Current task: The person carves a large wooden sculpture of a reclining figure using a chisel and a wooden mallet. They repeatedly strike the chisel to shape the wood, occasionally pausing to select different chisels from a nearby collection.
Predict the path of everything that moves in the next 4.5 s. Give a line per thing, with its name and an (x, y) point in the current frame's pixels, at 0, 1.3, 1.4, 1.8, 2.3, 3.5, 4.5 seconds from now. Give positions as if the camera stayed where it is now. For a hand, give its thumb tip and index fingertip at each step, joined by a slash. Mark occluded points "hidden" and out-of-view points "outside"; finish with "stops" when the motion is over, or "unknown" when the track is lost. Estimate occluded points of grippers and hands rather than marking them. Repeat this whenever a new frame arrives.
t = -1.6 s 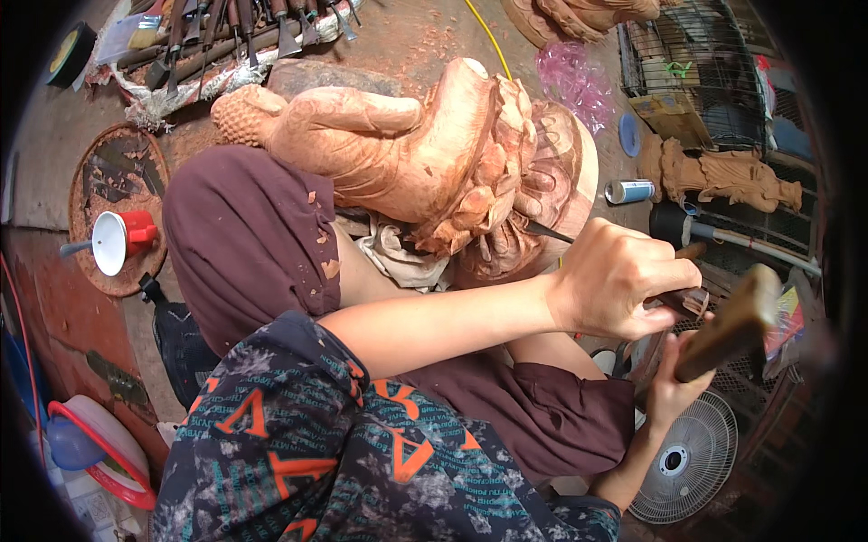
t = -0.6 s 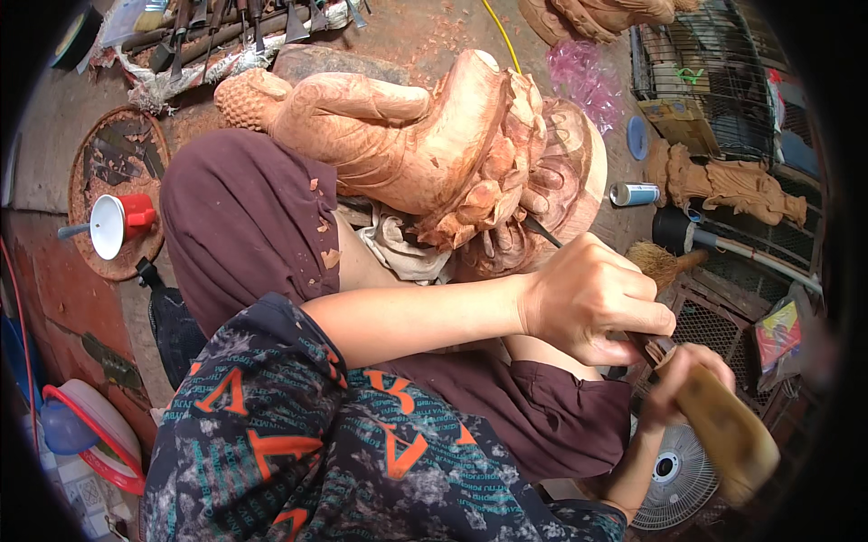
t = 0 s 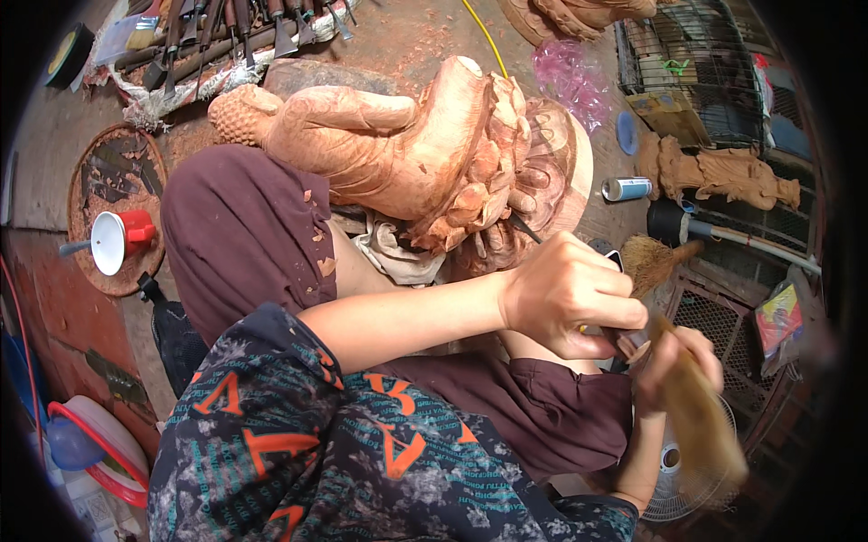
flat wooden mallet with holes: (692, 400) (684, 387) (685, 405) (619, 366) (638, 297) (717, 171) (724, 163)
narrow chisel with glossy brown handle: (570, 282) (554, 301) (553, 300) (552, 283) (548, 289) (590, 116) (591, 135)
left hand: (606, 340)/(627, 321) (607, 350)/(586, 339) (607, 351)/(585, 337) (608, 327)/(582, 311) (598, 311)/(581, 307) (634, 67)/(625, 76) (648, 98)/(636, 100)
right hand: (670, 340)/(698, 337) (659, 330)/(687, 323) (663, 338)/(699, 340) (649, 331)/(675, 335) (615, 325)/(634, 295) (701, 101)/(689, 99) (701, 167)/(701, 130)

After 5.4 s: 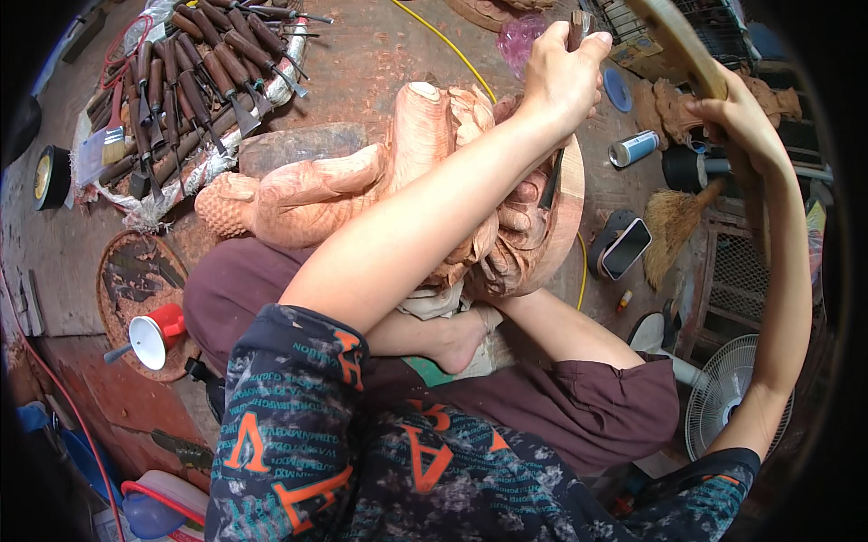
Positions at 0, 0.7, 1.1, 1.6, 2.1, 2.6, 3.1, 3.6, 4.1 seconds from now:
flat wooden mallet with holes: (715, 95) (707, 102) (727, 100) (735, 112) (740, 115) (734, 127) (730, 136) (708, 294) (708, 321)
narrow chisel with glossy brown handle: (564, 108) (572, 126) (562, 98) (574, 110) (576, 101) (571, 98) (581, 120) (595, 295) (613, 252)
left hand: (604, 39)/(593, 52) (629, 58)/(617, 66) (596, 32)/(593, 41) (624, 50)/(611, 66) (630, 38)/(619, 49) (623, 40)/(613, 58) (647, 74)/(625, 69) (639, 347)/(640, 335) (662, 277)/(660, 267)
right hand: (689, 107)/(679, 66) (707, 137)/(692, 80) (702, 102)/(696, 68) (718, 135)/(704, 78) (717, 123)/(713, 86) (719, 147)/(712, 96) (721, 166)/(718, 103) (674, 320)/(702, 283) (680, 312)/(702, 295)

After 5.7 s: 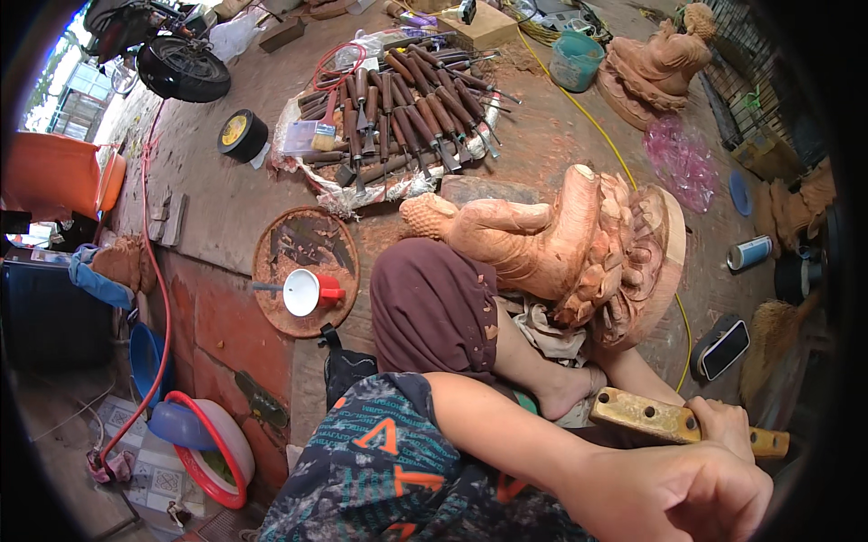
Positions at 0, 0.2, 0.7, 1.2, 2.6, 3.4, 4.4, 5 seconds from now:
flat wooden mallet with holes: (685, 425) (683, 423) (689, 426) (693, 427) (739, 353) (800, 383) (793, 359) (801, 354)
wider gouge chisel with matte brown handle: hidden hidden hidden hidden (555, 104) (699, 318) (692, 297) (678, 271)
right hand: (691, 445)/(697, 418) (692, 444)/(697, 418) (686, 448)/(690, 419) (679, 452)/(688, 422) (720, 402)/(746, 364) (747, 395)/(783, 357) (775, 382)/(805, 342) (770, 377)/(799, 329)

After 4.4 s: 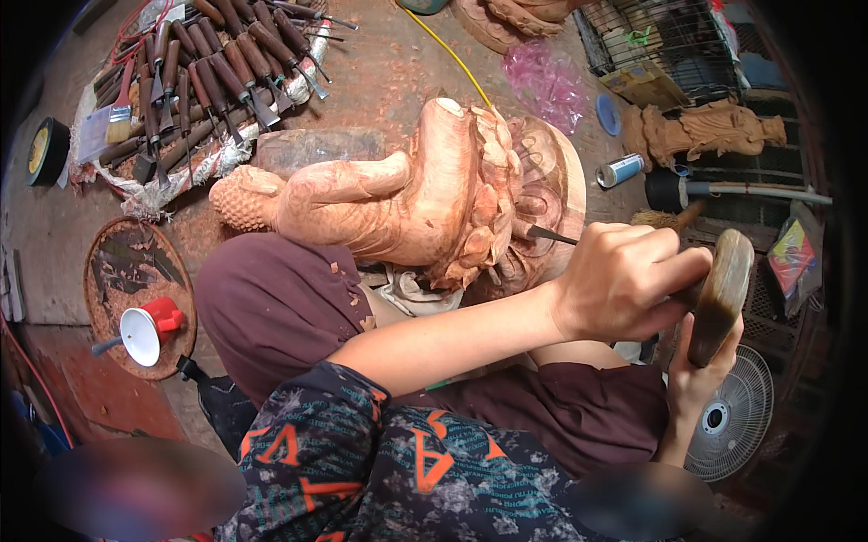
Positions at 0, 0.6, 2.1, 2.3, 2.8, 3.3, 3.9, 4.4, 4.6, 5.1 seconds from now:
flat wooden mallet with holes: (717, 305) (728, 303) (721, 334) (739, 385) (717, 327) (713, 390) (719, 391) (718, 391) (718, 392) (696, 448)
wider gouge chisel with matte brown handle: (613, 260) (599, 235) (615, 274) (617, 277) (598, 322) (593, 315) (592, 316) (592, 316) (592, 317) (572, 324)
left hand: (673, 301)/(700, 258) (670, 255)/(685, 219) (664, 322)/(685, 283) (670, 323)/(682, 285) (661, 355)/(644, 343) (652, 359)/(625, 350) (652, 358)/(621, 350) (649, 360)/(622, 350) (651, 360)/(621, 351) (622, 371)/(598, 355)
right hand: (700, 323)/(731, 293) (695, 319)/(725, 281) (706, 341)/(746, 316) (721, 352)/(757, 329) (680, 339)/(706, 317) (681, 349)/(712, 335) (680, 351)/(712, 338) (676, 349)/(710, 337) (676, 349)/(710, 337) (688, 374)/(717, 388)

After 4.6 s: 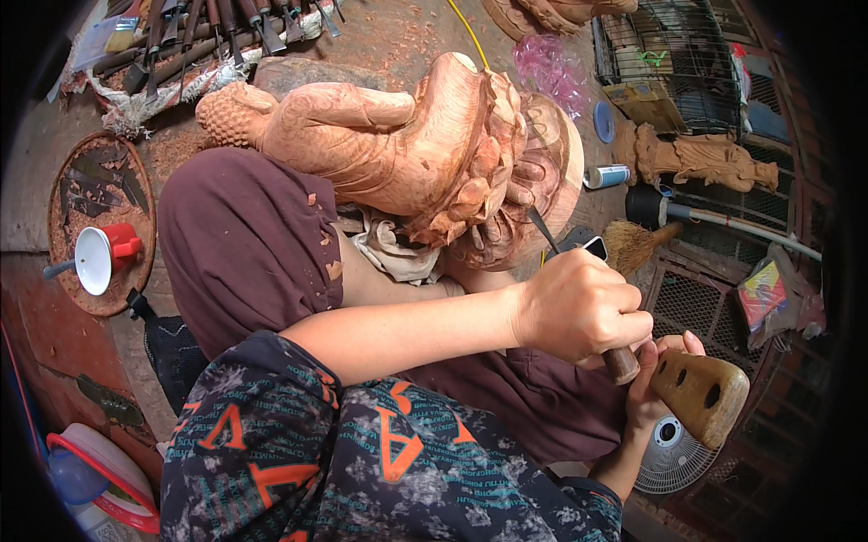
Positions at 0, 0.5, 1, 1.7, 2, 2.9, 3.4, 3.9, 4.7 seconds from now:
flat wooden mallet with holes: (693, 390) (671, 442) (672, 398) (742, 342) (722, 308) (741, 234) (742, 200) (730, 161) (712, 212)
wider gouge chisel with matte brown handle: (579, 290) (559, 295) (568, 305) (615, 246) (611, 219) (545, 117) (540, 103) (555, 100) (609, 140)
left hand: (635, 343)/(607, 328) (605, 351)/(583, 330) (605, 375)/(593, 356) (664, 307)/(688, 264) (674, 254)/(684, 220) (542, 22)/(571, 38) (557, 6)/(574, 38) (602, 31)/(595, 52) (675, 127)/(668, 127)
right hand: (653, 343)/(689, 334) (665, 367)/(697, 382) (670, 343)/(694, 341) (701, 312)/(747, 285) (711, 307)/(747, 277) (697, 275)/(721, 251) (712, 179)/(725, 111) (714, 184)/(709, 107) (708, 233)/(729, 193)

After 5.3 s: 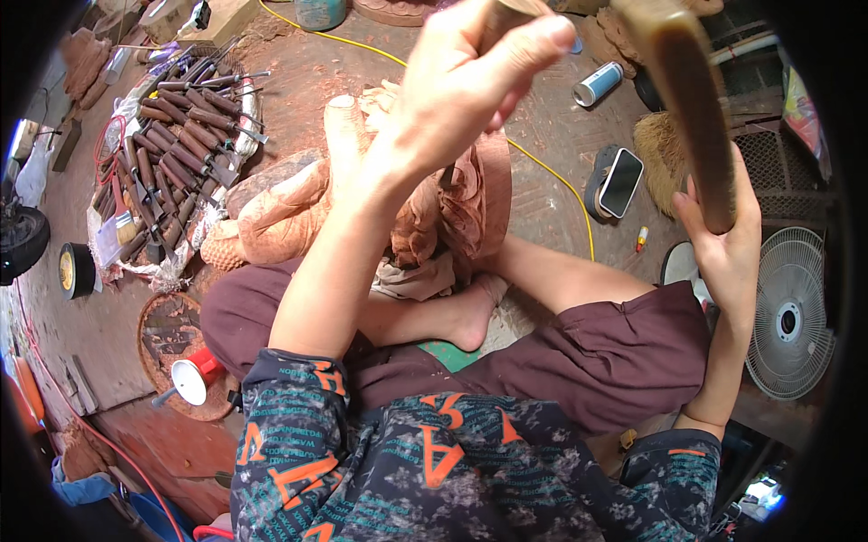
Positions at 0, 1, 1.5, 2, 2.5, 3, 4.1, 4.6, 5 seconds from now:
flat wooden mallet with holes: (698, 129) (702, 100) (640, 55) (650, 77) (665, 109) (674, 183) (647, 315) (650, 320) (666, 321)
wider gouge chisel with matte brown handle: (488, 75) (444, 73) (448, 80) (474, 79) (493, 94) (526, 156) (499, 272) (506, 266) (509, 263)
left hand: (576, 43)/(555, 67) outside/(457, 4) outside/(472, 4) (546, 20)/(529, 36) (578, 58)/(564, 60) (617, 155)/(577, 148) (530, 331)/(526, 319) (539, 327)/(530, 315) (553, 321)/(537, 311)
right hand: (683, 186)/(695, 126) (666, 86)/(665, 27) (637, 75)/outside (663, 107)/(660, 23) (681, 169)/(690, 99) (690, 209)/(704, 159) (644, 264)/(651, 267) (653, 257)/(654, 275) (661, 249)/(672, 272)

